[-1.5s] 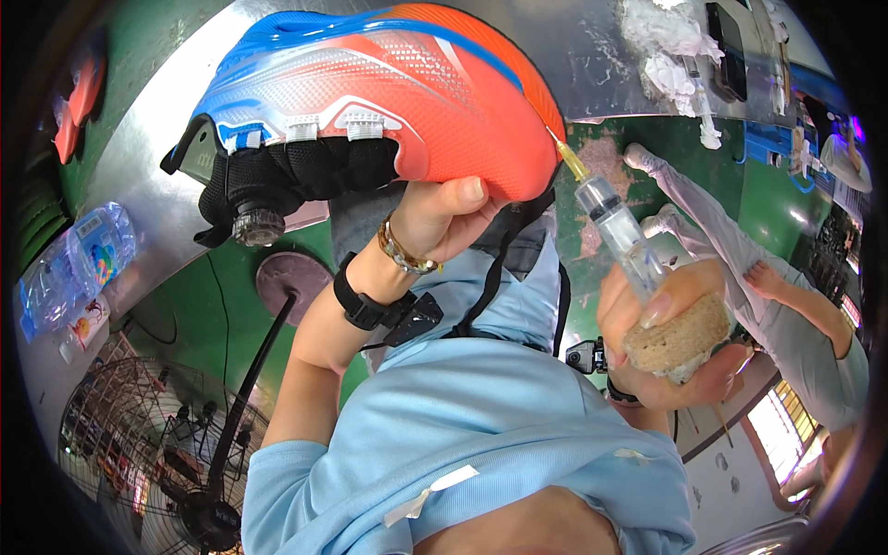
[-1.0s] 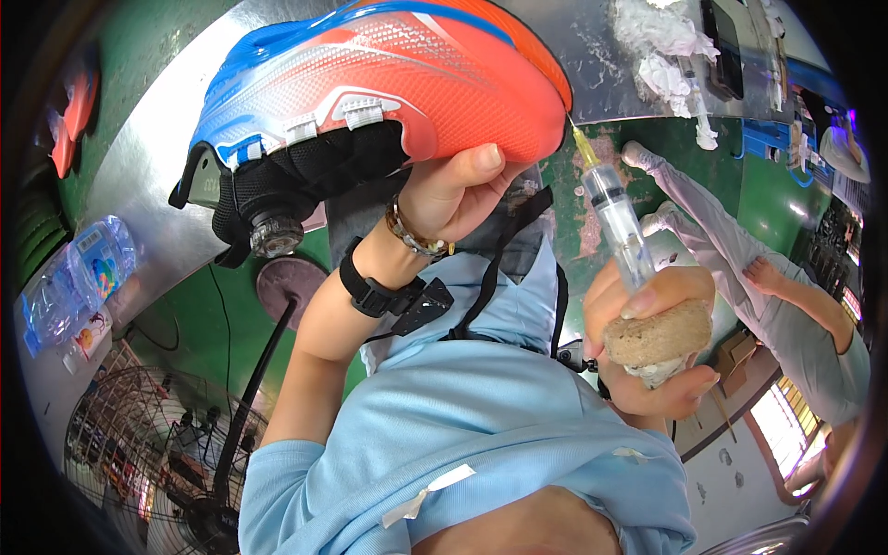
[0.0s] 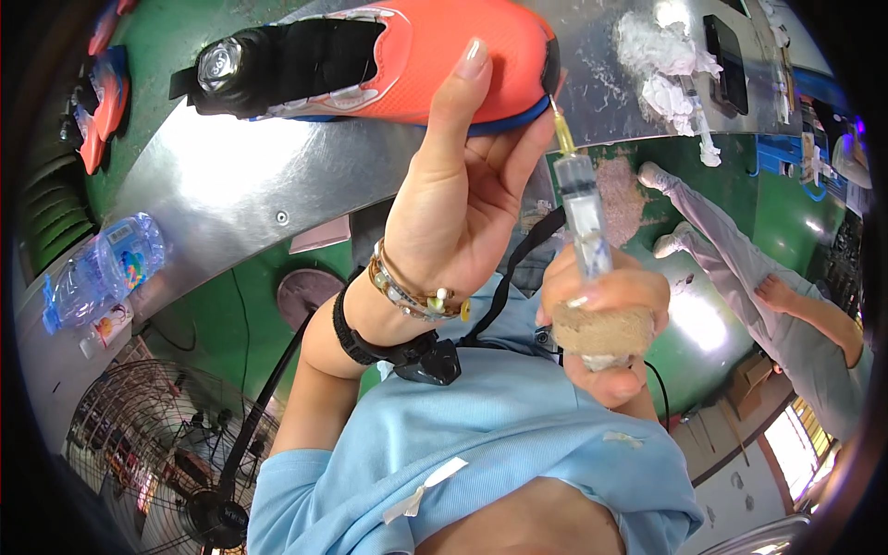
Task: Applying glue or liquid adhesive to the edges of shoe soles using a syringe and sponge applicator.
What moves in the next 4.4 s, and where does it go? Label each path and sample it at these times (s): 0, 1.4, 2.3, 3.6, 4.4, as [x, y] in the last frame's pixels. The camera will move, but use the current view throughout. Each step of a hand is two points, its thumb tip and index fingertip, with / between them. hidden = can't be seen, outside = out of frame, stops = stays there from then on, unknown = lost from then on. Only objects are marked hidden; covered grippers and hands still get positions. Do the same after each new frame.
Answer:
coral and blue sneaker: [382, 62] [136, 41] [99, 59] stops
syringe with sponge pad: [590, 243] [665, 127] [651, 78] [634, 87] [632, 79]
left hand: [467, 54]/[510, 57] [146, 88]/[133, 96] [193, 102]/[190, 99] [309, 180]/[291, 145] [299, 169]/[291, 169]
right hand: [607, 418]/[586, 294] [671, 143]/[656, 125] [653, 91]/[643, 78] [612, 86]/[640, 74] [613, 76]/[641, 69]

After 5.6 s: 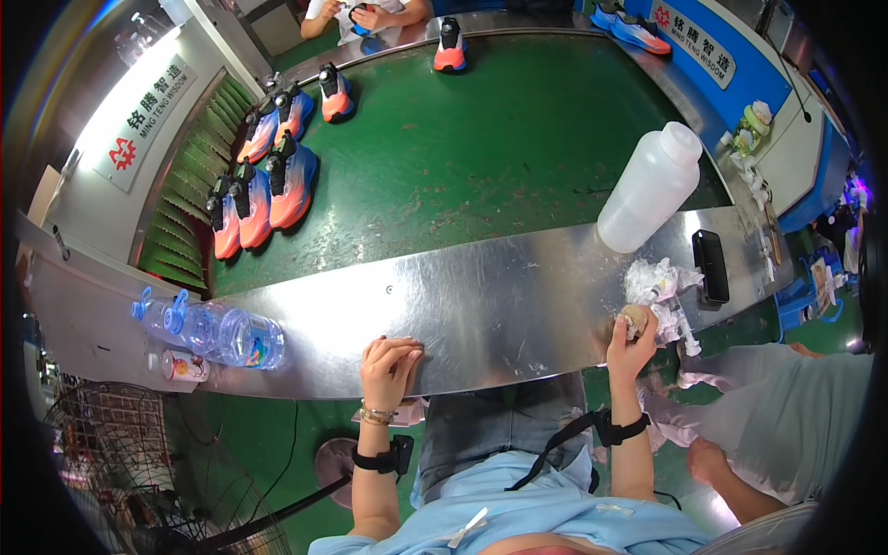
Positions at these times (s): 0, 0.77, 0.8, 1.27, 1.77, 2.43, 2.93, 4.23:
syringe with sponge pad: [634, 316] [629, 314] [628, 316] [637, 331] [628, 334] [623, 331] [626, 327] [625, 323]
right hand: [621, 317]/[639, 307] [615, 320]/[637, 307] [616, 320]/[637, 308] [622, 339]/[634, 327] [612, 338]/[627, 328] [610, 332]/[626, 324] stops

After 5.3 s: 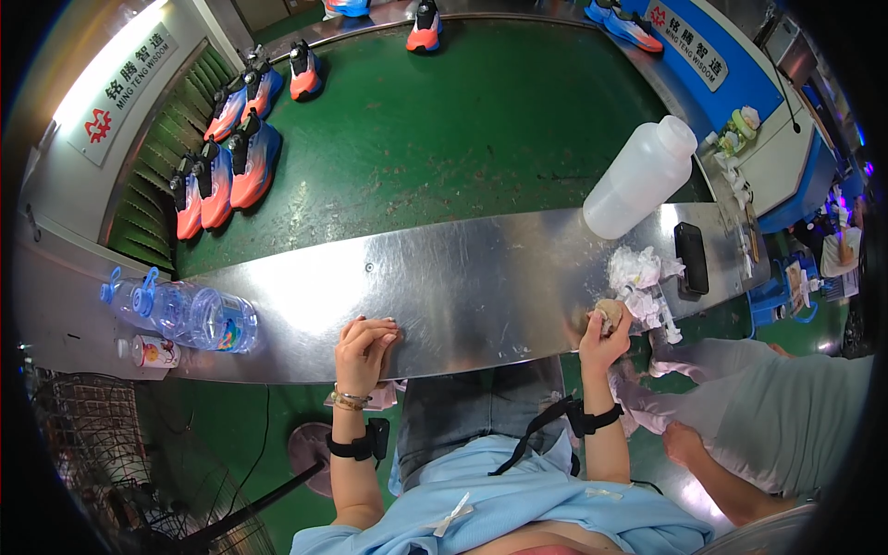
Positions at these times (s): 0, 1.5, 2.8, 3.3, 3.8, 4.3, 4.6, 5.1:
coral and blue sneaker: hidden [579, 26] [573, 89] [565, 147] [521, 289] [420, 349] [426, 314] [488, 296]
syringe with sponge pad: [609, 309] [609, 311] [606, 326] [604, 312] [607, 309] [620, 321] [631, 321] [648, 315]
left hand: [391, 332]/[390, 333] [394, 340]/[387, 343] [574, 105]/[560, 118] [520, 169]/[515, 177] [401, 341]/[407, 338] [340, 409]/[342, 393] [316, 312]/[316, 299] [486, 294]/[474, 227]
right hand: [597, 310]/[613, 303] [595, 313]/[610, 304] [578, 337]/[603, 325] [579, 316]/[603, 307] [582, 315]/[604, 307] [610, 327]/[618, 315] [629, 327]/[631, 316] [727, 377]/[667, 336]

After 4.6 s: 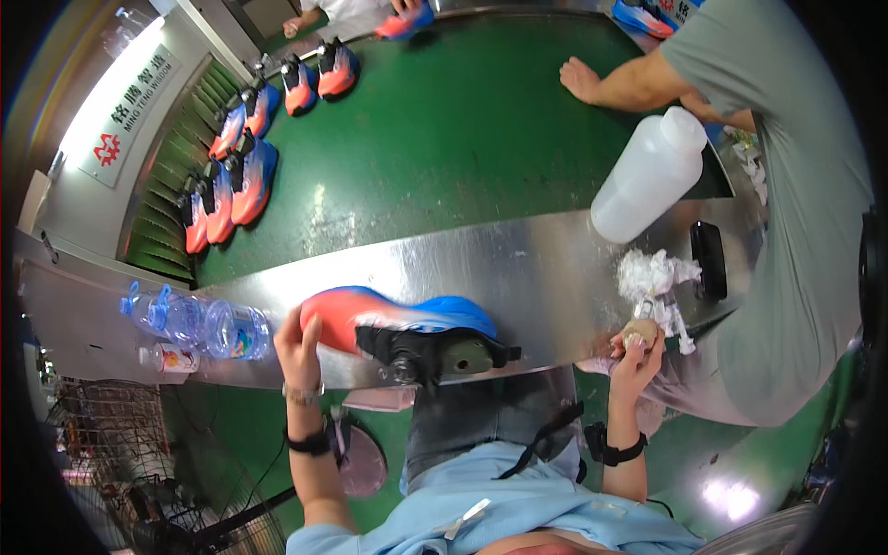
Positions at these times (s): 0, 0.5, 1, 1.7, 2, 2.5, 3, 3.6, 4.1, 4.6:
coral and blue sneaker: [402, 333] [465, 316] [482, 318] [451, 301] [431, 299] [416, 300] [418, 302] [426, 291] [435, 310] [478, 327]
syringe with sponge pad: [641, 327] [642, 338] [610, 332] [575, 322] [551, 322] [533, 344] [548, 359] [545, 336] [529, 324] [526, 336]
left hand: [317, 321]/[318, 307] [463, 313]/[452, 242] [501, 334]/[490, 240] [433, 267]/[423, 199] [395, 245]/[392, 187] [314, 216]/[329, 216] [355, 203]/[377, 202] [333, 223]/[349, 227] [327, 343]/[335, 342] [441, 429]/[447, 402]
right hand: [638, 334]/[641, 322] [723, 417]/[659, 366] [735, 394]/[649, 347] [693, 351]/[594, 334] [654, 345]/[567, 336] [609, 358]/[544, 356] [610, 371]/[559, 374] [588, 344]/[547, 346] [571, 320]/[530, 329] [571, 322]/[527, 336]

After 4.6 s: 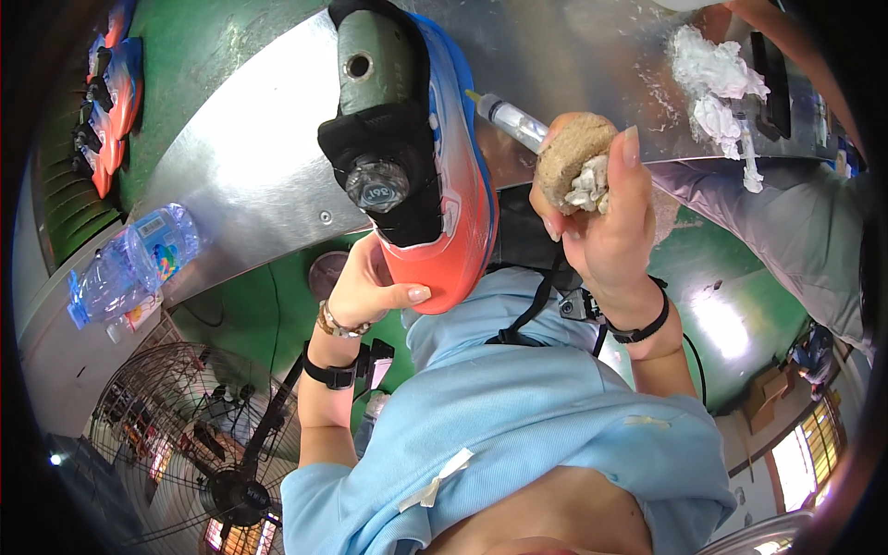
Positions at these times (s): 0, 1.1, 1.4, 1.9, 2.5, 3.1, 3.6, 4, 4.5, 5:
coral and blue sneaker: [412, 160] [439, 175] [470, 162] [546, 137] [687, 125] [710, 78] [716, 82] [603, 44] [620, 42] [789, 150]
syringe with sponge pad: [541, 142] [649, 290] [669, 292] [696, 282] [689, 262] [668, 254] [668, 248] [659, 252] [744, 94] [722, 70]
left hand: [421, 293]/[425, 242] [506, 270]/[522, 192] [532, 245]/[541, 171] [559, 187]/[578, 130] [591, 110]/[601, 74] [580, 52]/[601, 56] [575, 51]/[600, 59] [584, 39]/[630, 47] [506, 29]/[583, 40] [511, 49]/[596, 63]
right hand: [633, 125]/[540, 139] [762, 350]/[648, 309] [771, 367]/[685, 317] [779, 393]/[708, 316] [717, 436]/[698, 298] [658, 437]/[664, 294] [654, 437]/[665, 292] [653, 428]/[655, 290] [677, 154]/[695, 81] [610, 108]/[663, 74]

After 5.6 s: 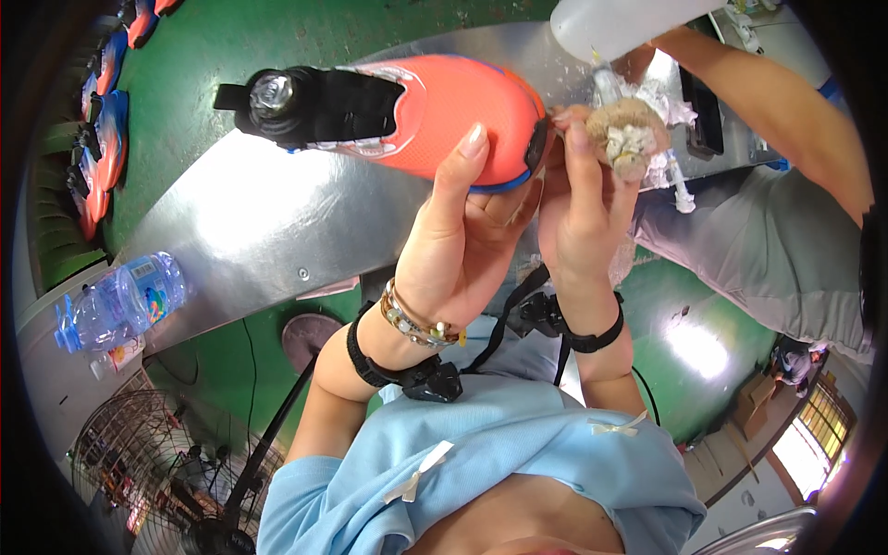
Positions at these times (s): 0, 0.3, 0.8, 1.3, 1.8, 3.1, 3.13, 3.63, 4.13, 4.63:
coral and blue sneaker: [395, 114] [212, 39] [131, 112] stops
syringe with sponge pad: [622, 125] [664, 149] [645, 183] [646, 186] [638, 181] [632, 178] [633, 178] [635, 170] [641, 180] [648, 186]
left hand: [456, 131]/[506, 123] [229, 60]/[265, 56] [137, 124]/[139, 122] [286, 231]/[302, 204] [334, 206]/[338, 187] [338, 210]/[337, 192] [338, 211]/[338, 195] [352, 220]/[351, 223] [345, 108]/[364, 113] outside
right hand: [572, 143]/[584, 116] [628, 170]/[641, 145] [636, 188]/[649, 171] [651, 196]/[643, 180] [636, 191]/[632, 175] [641, 188]/[626, 176] [640, 186]/[625, 174] [639, 180]/[628, 167] [645, 193]/[639, 176] [658, 208]/[643, 184]

